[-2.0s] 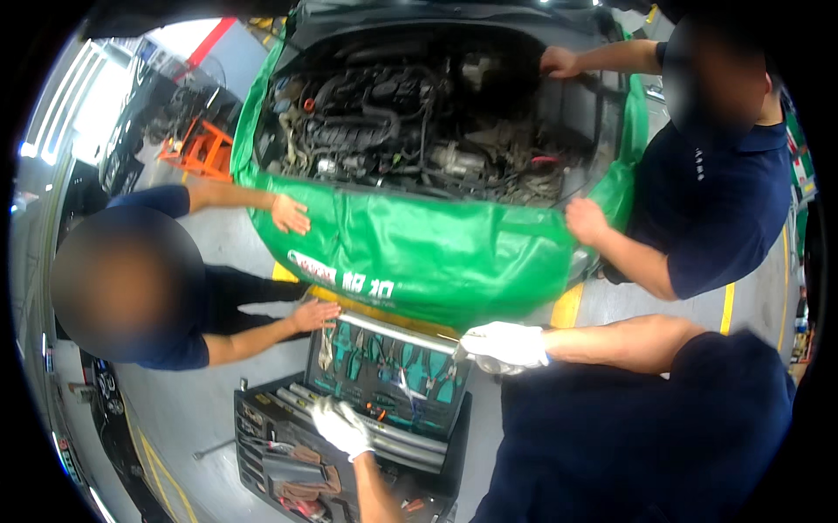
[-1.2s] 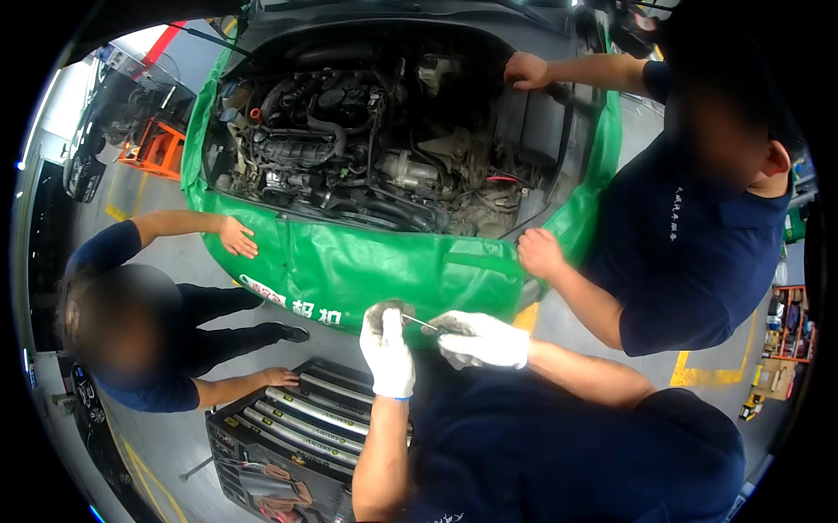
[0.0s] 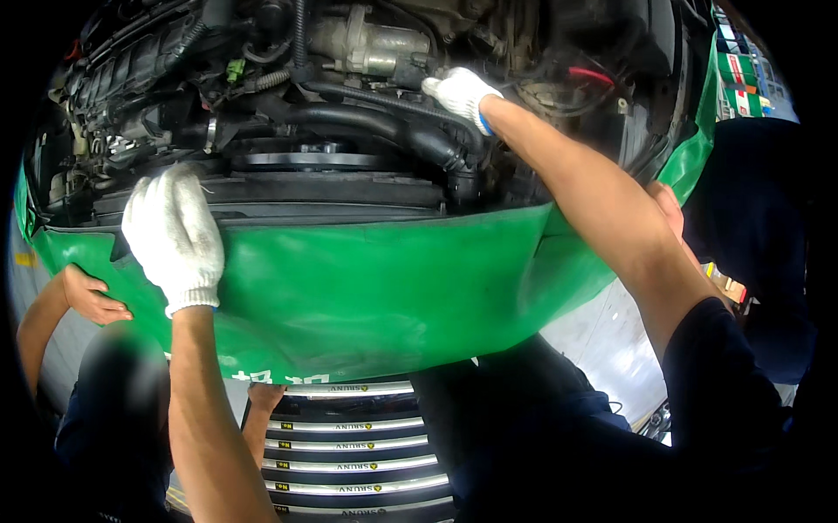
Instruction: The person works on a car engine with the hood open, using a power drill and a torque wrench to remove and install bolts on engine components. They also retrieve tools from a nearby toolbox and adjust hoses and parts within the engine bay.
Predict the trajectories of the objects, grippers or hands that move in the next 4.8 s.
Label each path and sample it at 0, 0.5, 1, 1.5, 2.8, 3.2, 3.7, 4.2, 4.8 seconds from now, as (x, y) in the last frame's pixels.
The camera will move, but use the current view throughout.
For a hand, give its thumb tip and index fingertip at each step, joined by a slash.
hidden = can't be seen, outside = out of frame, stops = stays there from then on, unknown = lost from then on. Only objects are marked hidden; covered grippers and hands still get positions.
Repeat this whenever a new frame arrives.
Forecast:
right hand: (421, 81)/(437, 96) (412, 87)/(430, 93) (405, 90)/(425, 96) (418, 84)/(419, 88) (423, 81)/(424, 82) (430, 84)/(431, 83) (436, 85)/(436, 81) (448, 69)/(444, 67) (435, 69)/(445, 68)

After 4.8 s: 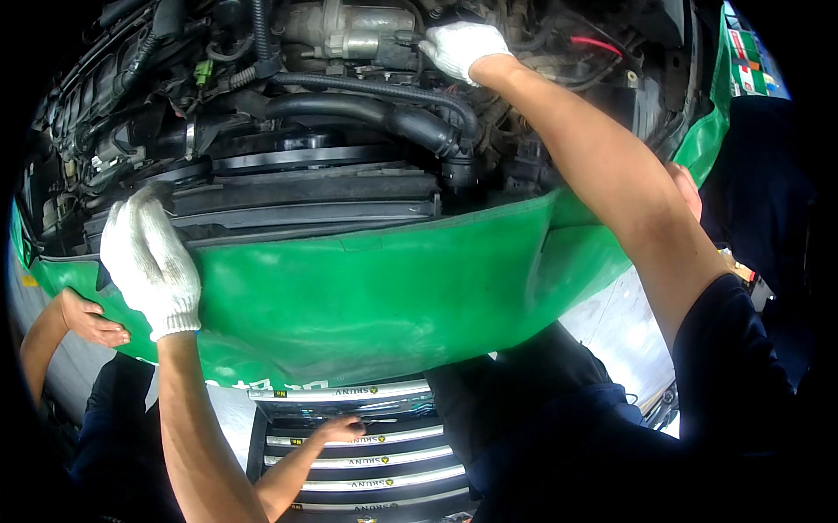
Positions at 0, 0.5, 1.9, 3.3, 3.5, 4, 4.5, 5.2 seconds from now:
right hand: (424, 46)/(436, 44) (424, 43)/(436, 41) (379, 9)/outside (348, 14)/outside (346, 27)/(339, 2) (345, 32)/(336, 13) (340, 39)/(334, 20) (336, 36)/(323, 16)

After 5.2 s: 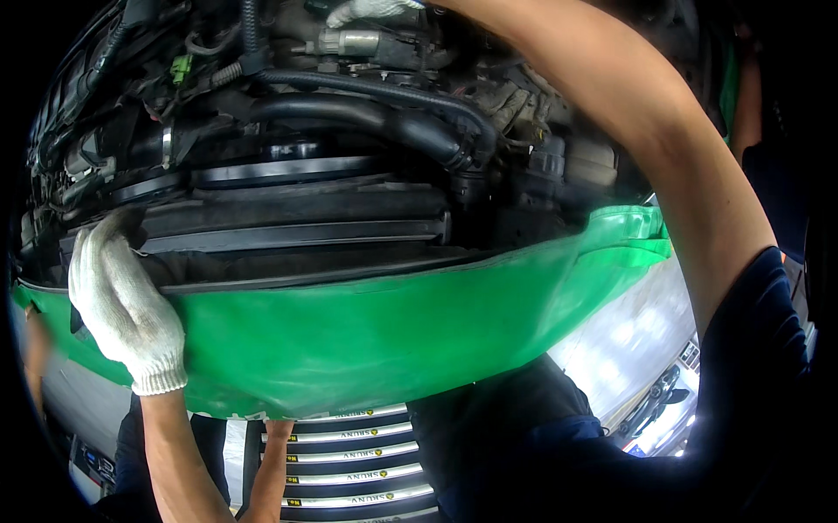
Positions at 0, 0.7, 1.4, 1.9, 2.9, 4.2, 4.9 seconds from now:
left hand: (113, 240)/(118, 214) (117, 242)/(120, 213) (327, 19)/(333, 4) (314, 31)/(312, 17) (316, 22)/(322, 19) (309, 14)/(314, 3) (331, 34)/(312, 32)
right hand: (331, 29)/(317, 6) (338, 41)/(317, 17) (344, 37)/(341, 21) (372, 30)/(358, 11) (416, 55)/(418, 51) (456, 89)/(432, 83) (412, 73)/(413, 65)

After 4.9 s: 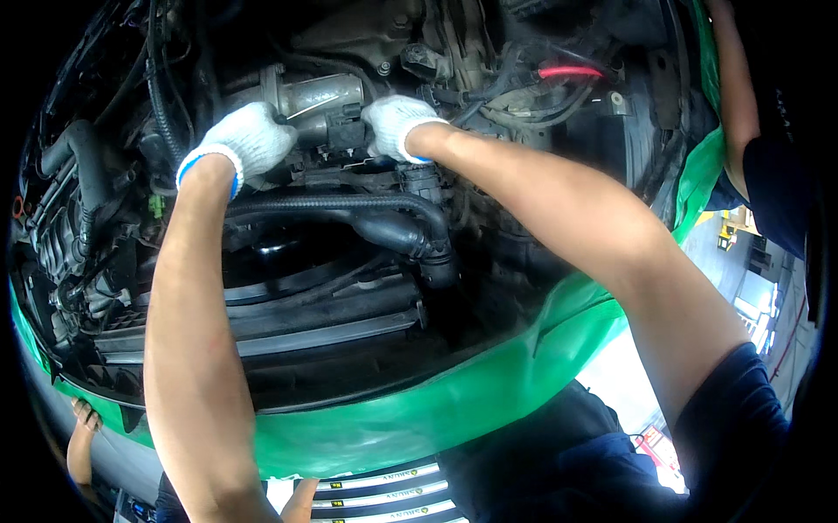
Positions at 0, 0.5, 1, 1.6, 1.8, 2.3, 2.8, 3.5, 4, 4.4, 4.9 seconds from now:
small green-handled screwdriver: (285, 119) (284, 126) (320, 124) (340, 143) (351, 149) (358, 158) (344, 147) (270, 97) (269, 68) (56, 217) outside
black plastic wiring connector: (348, 132) (344, 133) (348, 130) (350, 132) (366, 130) hidden hidden hidden hidden hidden hidden
left hand: (281, 132)/(267, 130) (277, 138)/(263, 135) (319, 151)/(317, 142) (344, 168)/(341, 158) (352, 172)/(353, 161) (347, 187)/(350, 165) (322, 175)/(332, 158) (264, 118)/(275, 84) (266, 83)/(282, 51) (233, 223)/(226, 120) outside
right hand: (376, 141)/(377, 130) (375, 137)/(375, 128) (363, 150)/(371, 128) (363, 155)/(365, 131) (372, 154)/(369, 132) (368, 155)/(369, 134) (357, 149)/(368, 139) (349, 142)/(377, 129) (393, 149)/(406, 140) (517, 264)/(505, 239) (456, 173)/(448, 151)

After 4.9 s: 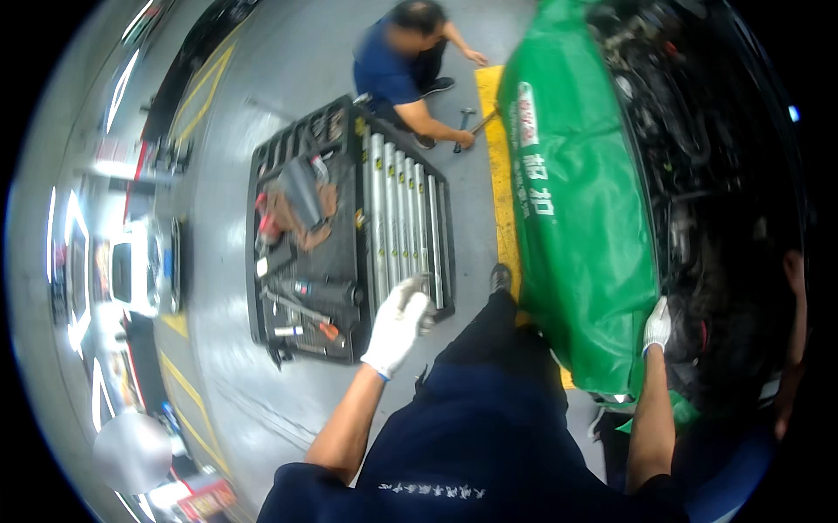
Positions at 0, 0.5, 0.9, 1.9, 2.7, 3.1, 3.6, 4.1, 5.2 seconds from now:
small green-handled screwdriver: (419, 281) (318, 340) (313, 320) (325, 327) (325, 327) (325, 327) (325, 327) (325, 327) hidden
cordless power ratchet: (318, 292) (318, 292) (318, 292) (318, 292) (318, 292) (318, 292) (326, 274) (320, 316) (631, 292)
long steel extension bar: hidden (306, 297) (306, 297) (290, 296) (267, 341) (287, 306) (280, 310) hidden hidden
deep chrome socket: hidden (267, 285) (267, 285) hidden (231, 321) (250, 341) (282, 346) (289, 284) (654, 190)
left hand: (423, 294)/(425, 279) (333, 345)/(327, 334) (320, 321)/(320, 312) (308, 318)/(306, 313) (234, 319)/(239, 314) (238, 343)/(239, 333) (262, 354)/(265, 343) (265, 302)/(270, 285) (664, 192)/(658, 186)
right hand: (662, 296)/(661, 298) (629, 289)/(639, 279) (482, 311)/(484, 298) (329, 311)/(333, 300) (300, 364)/(312, 358) (325, 322)/(331, 314) (351, 295)/(346, 265) (344, 379)/(343, 343) (605, 337)/(611, 295)

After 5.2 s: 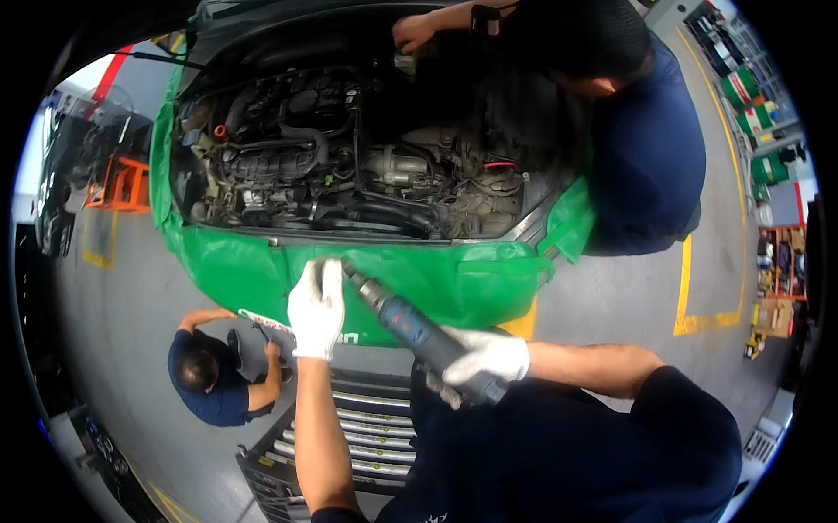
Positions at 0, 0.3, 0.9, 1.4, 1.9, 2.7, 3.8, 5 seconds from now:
cordless power ratchet: (416, 332) (447, 237) (435, 201) stops
deep chrome socket: (333, 263) (411, 185) (418, 178) stops
left hand: (330, 266)/(327, 263) (300, 238)/(276, 257) (301, 245)/(281, 267) stops
right hand: (448, 380)/(420, 344) (450, 248)/(437, 252) (433, 191)/(428, 201) (429, 190)/(423, 201) (430, 189)/(424, 200) (431, 190)/(425, 201) stops

